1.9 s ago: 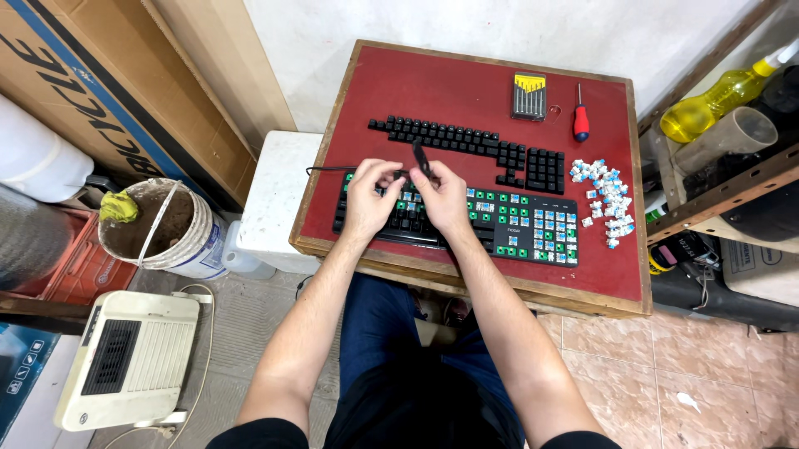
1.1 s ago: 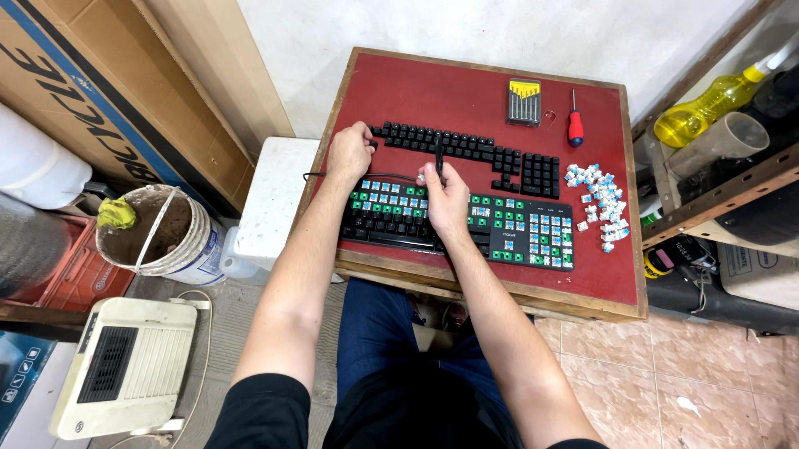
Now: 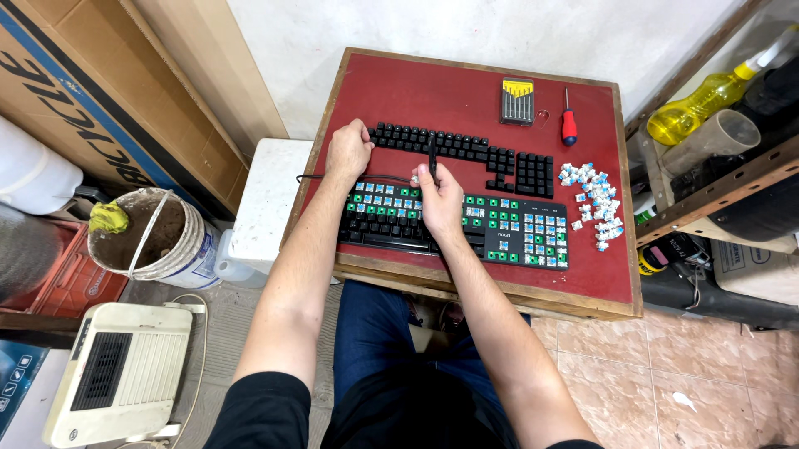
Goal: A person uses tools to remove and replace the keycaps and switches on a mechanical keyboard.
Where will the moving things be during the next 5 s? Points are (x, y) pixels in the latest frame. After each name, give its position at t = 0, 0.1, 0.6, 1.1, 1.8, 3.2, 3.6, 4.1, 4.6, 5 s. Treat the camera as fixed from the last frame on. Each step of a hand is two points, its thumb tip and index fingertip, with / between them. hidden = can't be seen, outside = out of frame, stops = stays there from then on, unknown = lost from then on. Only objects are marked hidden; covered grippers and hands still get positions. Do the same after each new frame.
black keycap and switch puller: (432, 155) (432, 154) (429, 158) (498, 172) (517, 163) (310, 170) (312, 169) (323, 156) (430, 158) (451, 168)
blue and white key switch: (416, 173) (417, 173) hidden hidden (517, 182) hidden hidden hidden hidden hidden
left hand: (371, 147)/(366, 142) (374, 147)/(367, 144) (416, 201)/(418, 193) (428, 195)/(426, 188) (426, 182)/(424, 181) (302, 151)/(314, 157) (321, 157)/(331, 172) (304, 114)/(321, 129) (426, 171)/(424, 148) (403, 184)/(405, 168)
right hand: (421, 164)/(414, 171) (420, 164)/(415, 170) (419, 173)/(426, 171) (495, 191)/(499, 187) (521, 186)/(509, 185) (410, 179)/(402, 186) (408, 179)/(400, 185) (401, 182)/(397, 187) (401, 183)/(399, 175) (412, 176)/(415, 167)

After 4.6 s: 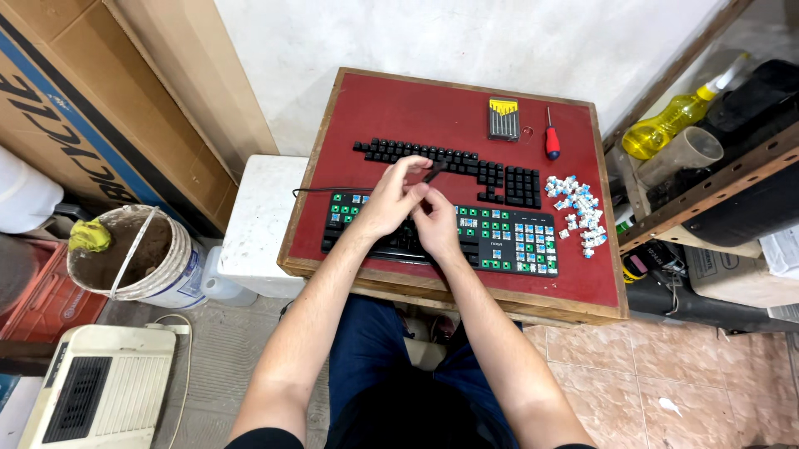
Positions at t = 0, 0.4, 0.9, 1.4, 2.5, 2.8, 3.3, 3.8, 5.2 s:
black keycap and switch puller: (433, 172) (452, 182) (454, 178) (454, 180) (454, 179) (455, 179) (463, 179) (461, 190) (536, 226)
black keycap: hidden (400, 192) (399, 200) (355, 167) (357, 155) (359, 154) stops
blue and white key switch: hidden (409, 190) (411, 196) (414, 194) (424, 192) (424, 192) (427, 193) hidden hidden
left hand: (431, 184)/(427, 163) (406, 198)/(407, 183) (403, 205)/(409, 191) (360, 170)/(358, 156) (358, 160)/(353, 152) (359, 160)/(354, 153) (403, 183)/(394, 182) (422, 213)/(421, 203) (458, 215)/(449, 204)
right hand: (403, 197)/(402, 189) (414, 190)/(416, 182) (416, 192)/(420, 191) (417, 193)/(421, 194) (420, 193)/(424, 193) (419, 193)/(423, 195) (424, 193)/(425, 193) (425, 204)/(426, 194) (522, 218)/(511, 218)

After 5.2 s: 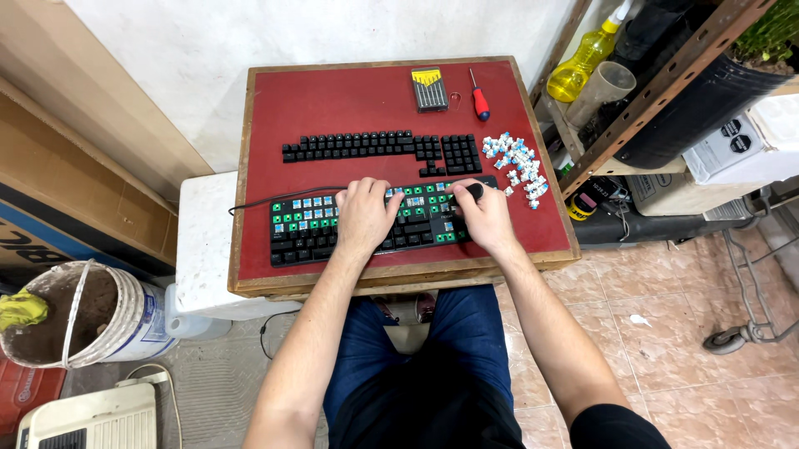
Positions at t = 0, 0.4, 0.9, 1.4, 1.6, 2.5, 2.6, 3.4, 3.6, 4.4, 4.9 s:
black keycap and switch puller: (473, 191) (456, 192) (420, 201) (424, 204) (430, 177) (472, 202) (468, 203) (467, 195) (446, 209) (419, 216) (414, 216)
wide black keycap: hidden hidden hidden hidden hidden hidden hidden (409, 220) (411, 218) (396, 194) (392, 193)
left hand: (399, 197)/(388, 188) (400, 196)/(389, 189) (399, 203)/(389, 188) (399, 204)/(389, 189) (399, 204)/(390, 187) (405, 211)/(396, 188) (405, 212)/(395, 189) (412, 226)/(410, 212) (409, 223)/(408, 215) (393, 199)/(393, 200) (388, 196)/(388, 198)
right hand: (458, 187)/(448, 188) (442, 191)/(440, 196) (411, 202)/(415, 201) (411, 198)/(416, 205) (414, 172)/(419, 180) (452, 198)/(443, 208) (447, 197)/(438, 209) (448, 183)/(438, 184) (434, 193)/(425, 187) (397, 203)/(404, 192) (397, 203)/(399, 197)

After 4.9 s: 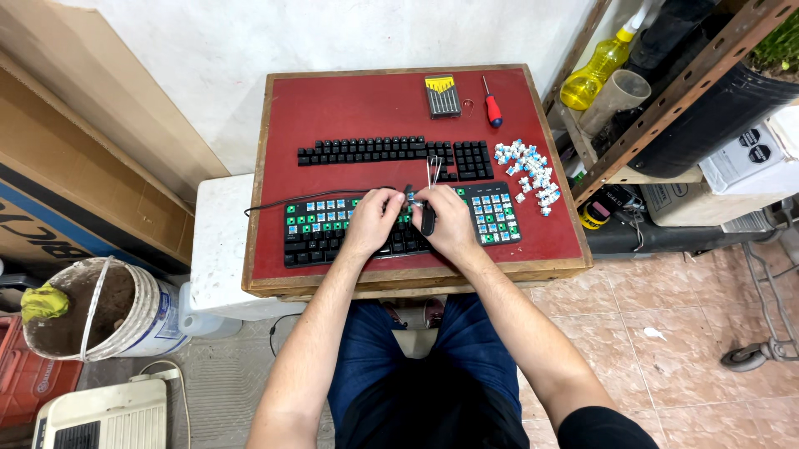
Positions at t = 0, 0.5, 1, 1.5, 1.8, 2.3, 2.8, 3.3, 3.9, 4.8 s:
black keycap and switch puller: (428, 217) (482, 196) (477, 201) (476, 202) (476, 202) (477, 202) (476, 201) (477, 201) (478, 198) (446, 204)
wide black keycap: (407, 193) (405, 186) (419, 171) (424, 167) (425, 164) (427, 162) (427, 162) (428, 162) (418, 162) (418, 162)
blue and white key switch: (412, 197) (463, 186) (464, 192) (463, 192) (462, 191) (463, 192) (463, 191) (463, 191) (464, 186) hidden
left hand: (403, 197)/(402, 199) (403, 195)/(399, 187) (413, 181)/(407, 170) (419, 173)/(416, 156) (421, 171)/(418, 154) (422, 168)/(422, 157) (422, 168)/(422, 157) (423, 169)/(422, 157) (398, 210)/(393, 195) (394, 203)/(392, 194)
right hand: (412, 203)/(413, 197) (464, 185)/(469, 183) (463, 191)/(467, 188) (461, 193)/(466, 189) (461, 193)/(466, 189) (461, 192)/(466, 189) (461, 192)/(466, 189) (462, 192)/(466, 188) (461, 190)/(465, 184) (425, 200)/(421, 194)

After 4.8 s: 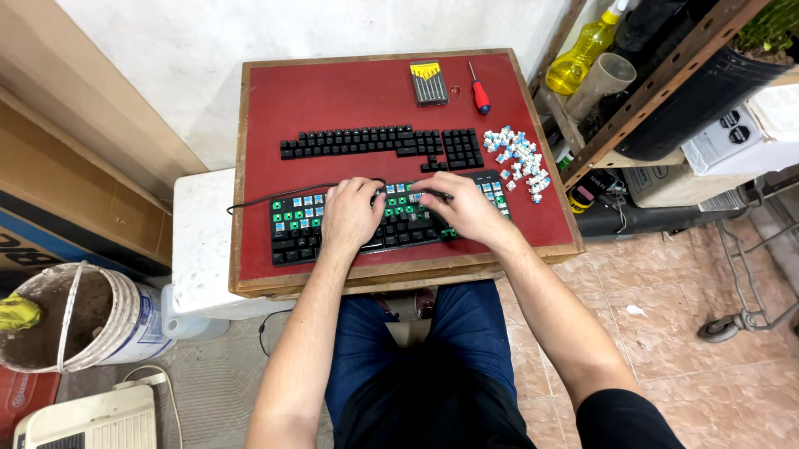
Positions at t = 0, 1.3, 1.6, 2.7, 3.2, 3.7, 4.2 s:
black keycap and switch puller: (438, 196) (428, 166) (441, 156) (388, 181) (387, 183) (387, 184) (401, 178)
left hand: (384, 196)/(381, 186) (390, 203)/(389, 189) (387, 201)/(383, 190) (378, 206)/(376, 196) stops
right hand: (417, 193)/(413, 186) (406, 165)/(405, 188) (422, 157)/(416, 178) (380, 192)/(382, 191) (380, 195)/(382, 194) (381, 195)/(382, 195) (385, 190)/(385, 187)

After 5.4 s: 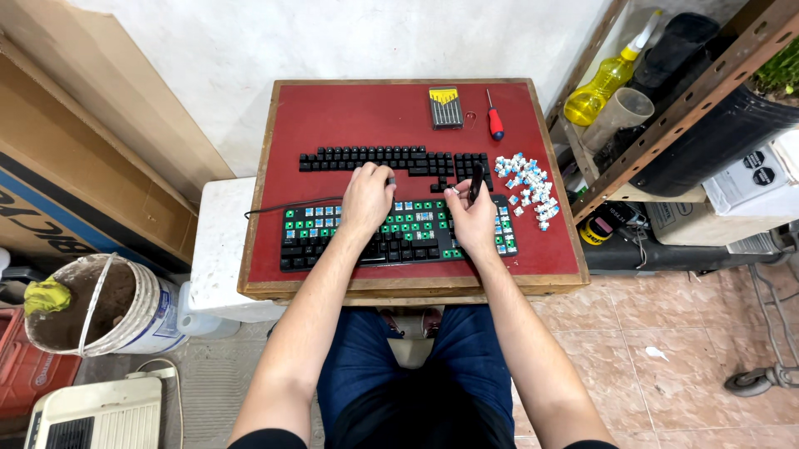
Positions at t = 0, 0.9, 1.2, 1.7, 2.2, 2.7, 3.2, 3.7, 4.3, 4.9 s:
black keycap and switch puller: (476, 182) (475, 183) (474, 183) (474, 183) (474, 185) (541, 166) (425, 193) (400, 212) (417, 191) (426, 173)
small black keycap: (390, 181) (404, 172) stops
blue and white key switch: (451, 190) (451, 190) (451, 190) (450, 189) (450, 190) (521, 171) hidden hidden hidden hidden
left hand: (392, 188)/(391, 178) (401, 178)/(399, 172) (402, 177)/(399, 172) (403, 176)/(400, 171) (392, 193)/(386, 193) (377, 211)/(374, 208) (374, 209)/(374, 205) (373, 209)/(372, 204) (385, 223)/(383, 207) (380, 222)/(377, 209)
right hand: (451, 192)/(458, 190) (449, 192)/(457, 191) (449, 193)/(457, 191) (450, 192)/(457, 190) (448, 193)/(456, 188) (520, 169)/(526, 170) (406, 206)/(409, 210) (389, 230)/(395, 227) (394, 199)/(391, 201) (412, 187)/(407, 199)

